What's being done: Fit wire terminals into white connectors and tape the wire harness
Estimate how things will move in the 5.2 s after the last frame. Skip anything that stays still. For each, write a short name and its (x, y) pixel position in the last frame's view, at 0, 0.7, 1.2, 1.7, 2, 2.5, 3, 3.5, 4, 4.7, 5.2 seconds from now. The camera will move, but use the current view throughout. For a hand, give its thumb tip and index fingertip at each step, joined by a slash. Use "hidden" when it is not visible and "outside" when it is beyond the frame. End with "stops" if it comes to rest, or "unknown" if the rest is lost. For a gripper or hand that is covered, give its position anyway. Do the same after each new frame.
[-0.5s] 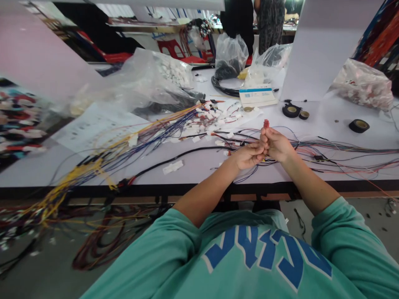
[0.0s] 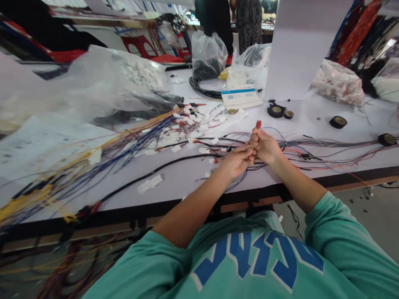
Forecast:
red connector with yellow wires: (258, 127) (256, 129) (261, 134) (261, 137) (261, 136) (256, 132) (254, 134) (255, 133) (255, 132) (254, 130) (253, 130)
black tape roll: (387, 140) (387, 140) (387, 140) (387, 140) (387, 140) (382, 140) (380, 140) (351, 126) (338, 123) (314, 119) (314, 119)
small, nearly used-up black tape roll: (289, 114) (289, 114) (289, 114) (289, 114) (289, 114) (289, 114) (289, 114) (289, 114) (289, 114) (287, 116) (285, 133)
right hand: (252, 127)/(255, 132) (250, 134)/(249, 132) (264, 129)/(256, 126) (264, 128)/(255, 129) (260, 128)/(254, 127) (371, 130)/(366, 125) (376, 142)/(376, 138) (352, 131)/(351, 125) (307, 122)/(301, 119) (292, 125)/(292, 124) (296, 127)/(291, 138)

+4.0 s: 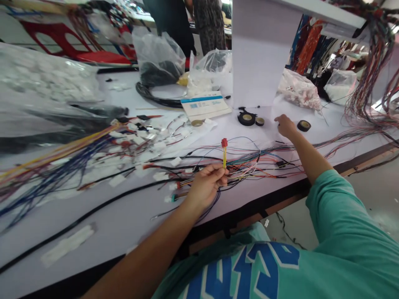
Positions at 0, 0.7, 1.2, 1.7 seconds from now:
black tape roll: (304, 127) (283, 126) stops
small, nearly used-up black tape roll: (259, 121) (257, 126) (256, 145) (264, 127)
right hand: (278, 127)/(272, 124) (261, 136)/(262, 134) (264, 142)/(262, 149) (262, 130)/(261, 132)

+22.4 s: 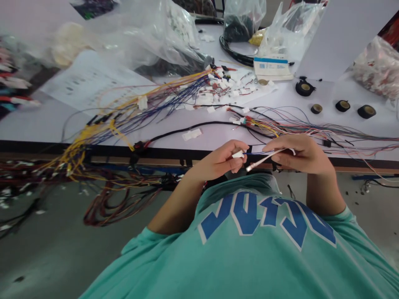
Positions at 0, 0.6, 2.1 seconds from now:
white wires with terminals: (263, 159) (260, 150) (260, 156)
white connector with blue wires: (238, 154) (248, 154) (252, 154)
left hand: (245, 161)/(247, 153) (251, 153)/(250, 154) (255, 147)/(252, 152)
right hand: (272, 159)/(258, 156) (261, 150)/(253, 148) (260, 155)/(257, 164)

